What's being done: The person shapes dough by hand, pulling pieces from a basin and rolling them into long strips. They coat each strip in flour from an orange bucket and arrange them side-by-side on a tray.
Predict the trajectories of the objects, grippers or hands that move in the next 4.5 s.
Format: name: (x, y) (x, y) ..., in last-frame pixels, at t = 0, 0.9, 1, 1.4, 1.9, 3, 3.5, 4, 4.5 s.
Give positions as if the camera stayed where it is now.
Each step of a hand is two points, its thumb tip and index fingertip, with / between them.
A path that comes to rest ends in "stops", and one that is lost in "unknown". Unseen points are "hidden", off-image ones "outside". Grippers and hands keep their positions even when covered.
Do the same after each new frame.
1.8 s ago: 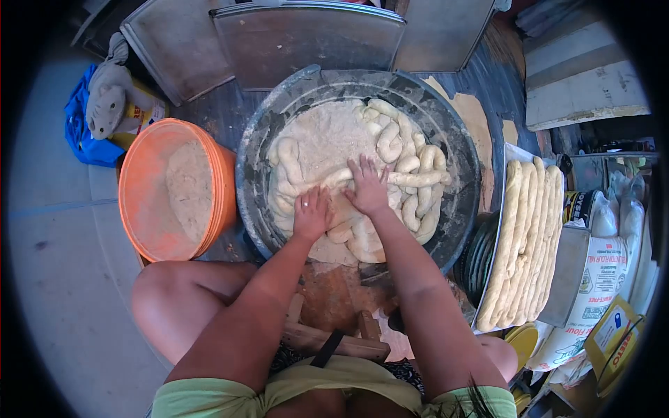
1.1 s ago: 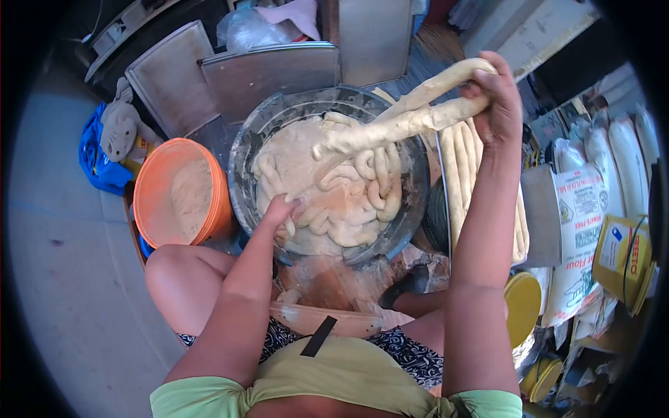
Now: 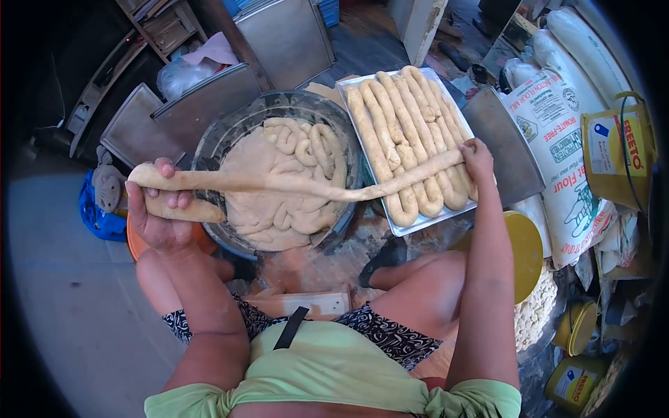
long dough rope: (287, 184) (356, 193) (380, 179) (433, 179) (441, 176) (428, 184) (447, 183) stops
long dough rope: hidden hidden hidden hidden hidden (319, 144) (320, 152) (273, 149) (193, 136)
left hand: (125, 183)/(149, 193) (406, 129)/(397, 104) (458, 124)/(448, 100) (390, 174)/(372, 146) (405, 193)/(397, 170) (350, 186)/(342, 166) (324, 150)/(314, 148) (266, 151)/(271, 136) (168, 156)/(164, 138)
right hand: (460, 146)/(467, 139) (476, 154)/(472, 132) (469, 150)/(461, 117) (495, 149)/(500, 139) (493, 144)/(493, 128) (454, 142)/(456, 132) (345, 132)/(340, 117) (306, 141)/(292, 120) (235, 130)/(233, 114)

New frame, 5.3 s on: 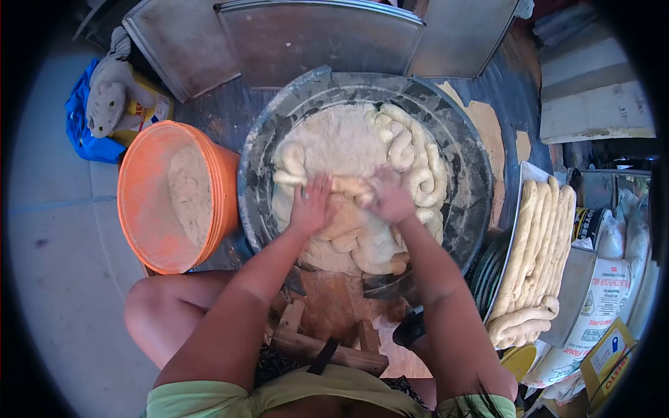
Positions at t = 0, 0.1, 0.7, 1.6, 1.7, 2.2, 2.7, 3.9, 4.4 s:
long dough rope: (350, 186) (361, 170) (368, 169) (357, 197) (353, 191) (355, 204) (333, 207) (349, 211) (340, 168)
left hand: (338, 203)/(329, 175) (339, 167)/(327, 140) (322, 192)/(294, 172) (327, 208)/(322, 190) (307, 188)/(298, 168) (379, 185)/(380, 162) (298, 176)/(301, 163) (328, 197)/(329, 182) (328, 140)/(328, 110)
right hand: (364, 201)/(365, 171) (382, 167)/(396, 144) (431, 178)/(444, 163) (364, 214)/(369, 190) (370, 210)/(374, 186) (344, 251)/(349, 217) (349, 235)/(354, 212) (408, 244)/(418, 227) (362, 209)/(362, 184)

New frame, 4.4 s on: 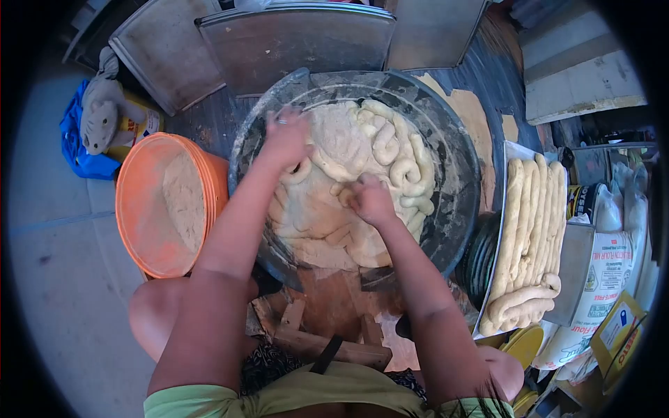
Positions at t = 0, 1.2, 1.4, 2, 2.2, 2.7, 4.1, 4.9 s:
long dough rope: (324, 164) (309, 158) (320, 182) (253, 361) (373, 405) (56, 309) (461, 384) (589, 291)
left hand: (311, 138)/(309, 110) (336, 234)/(333, 203) (383, 234)/(372, 201) unknown
right hand: (350, 202)/(348, 179) (358, 239)/(362, 222) (392, 229)/(388, 212) (327, 280)/(319, 257) outside (331, 279)/(327, 266) (539, 283)/(537, 263) (587, 304)/(603, 267)

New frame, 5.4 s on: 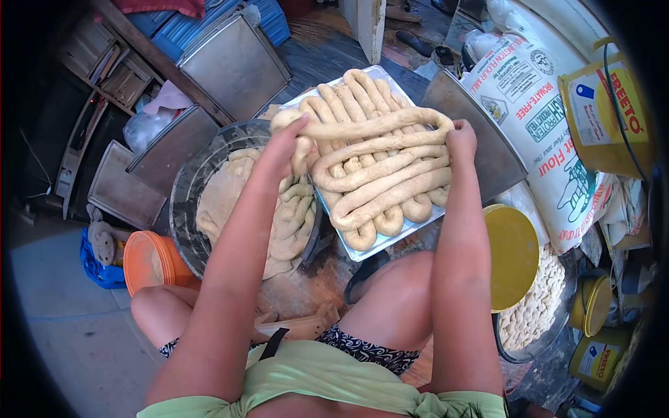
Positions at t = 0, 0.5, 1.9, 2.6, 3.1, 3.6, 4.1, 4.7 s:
long dough rope: (376, 136) (372, 155) stops
long dough rope: hidden (269, 174) (269, 174) (269, 174) (262, 177) (187, 201) (183, 201) (228, 212)
left hand: (306, 111)/(314, 119) (325, 176)/(318, 160) (324, 153)/(318, 144) (261, 200)/(254, 191) (273, 192)/(268, 184) (159, 200)/(157, 195) (151, 202)/(154, 200) (224, 216)/(212, 212)
right hand: (451, 129)/(450, 121) (433, 125)/(431, 119) (417, 98)/(425, 88) (271, 228)/(264, 212) (280, 226)/(276, 214) (221, 207)/(226, 175) (229, 188)/(228, 188) (242, 211)/(242, 195)

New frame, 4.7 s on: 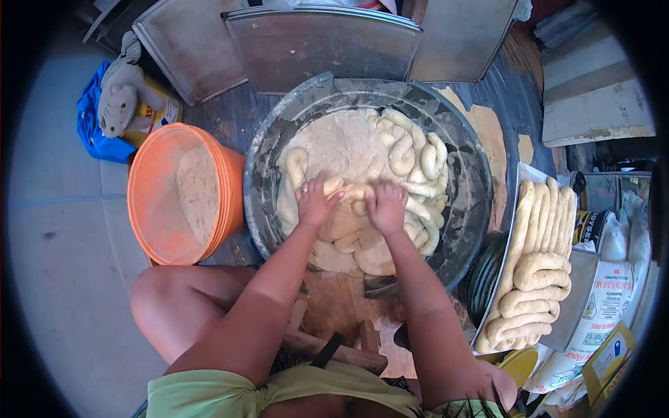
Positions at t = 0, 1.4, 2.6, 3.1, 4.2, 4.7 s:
long dough rope: (355, 192) (333, 182) (340, 223) (343, 211) (343, 211) (195, 360)
left hand: (339, 186)/(322, 165) (328, 204)/(317, 185) (333, 216)/(330, 189) (323, 218)/(325, 196) (351, 221)/(338, 184) unknown
right hand: (366, 197)/(378, 178) (346, 210)/(344, 202) (373, 233)/(393, 210) (384, 235)/(391, 223) (358, 225)/(358, 206) (316, 256)/(324, 233)

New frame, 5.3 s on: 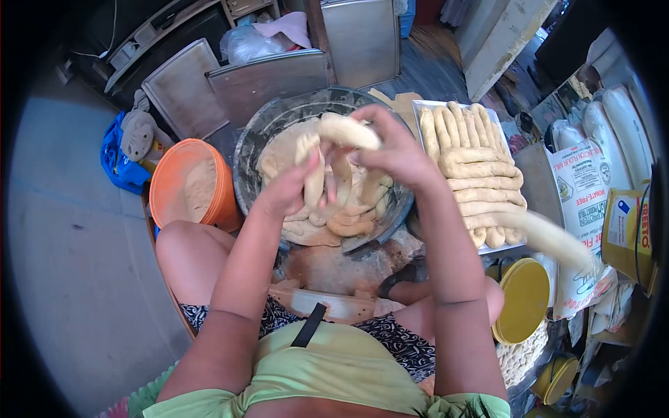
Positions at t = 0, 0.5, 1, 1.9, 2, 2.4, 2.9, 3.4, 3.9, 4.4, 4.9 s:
long dough rope: (347, 132) (408, 89) (433, 144) (458, 135) (456, 137) (460, 138) (468, 141) stops
thick dough rope: hidden hidden hidden hidden hidden hidden (334, 157) (329, 173) (280, 122) (287, 169) (291, 183)
left hand: (311, 141)/(344, 145) (399, 101)/(383, 72) (425, 169)/(419, 157) (423, 148)/(411, 121) (424, 140)/(411, 120) (435, 141)/(431, 119) (296, 208)/(289, 197) (307, 199)/(303, 191) (308, 153)/(309, 148) (270, 170)/(273, 171) (281, 178)/(285, 179)
right hand: (352, 153)/(353, 121) (511, 120)/(510, 109) (513, 142)/(508, 136) (505, 116)/(503, 114) (503, 131)/(501, 131) (498, 132)/(505, 129) (377, 110)/(375, 97) (344, 182)/(340, 172) (274, 116)/(277, 111) (298, 172)/(304, 153) (309, 207)/(306, 190)

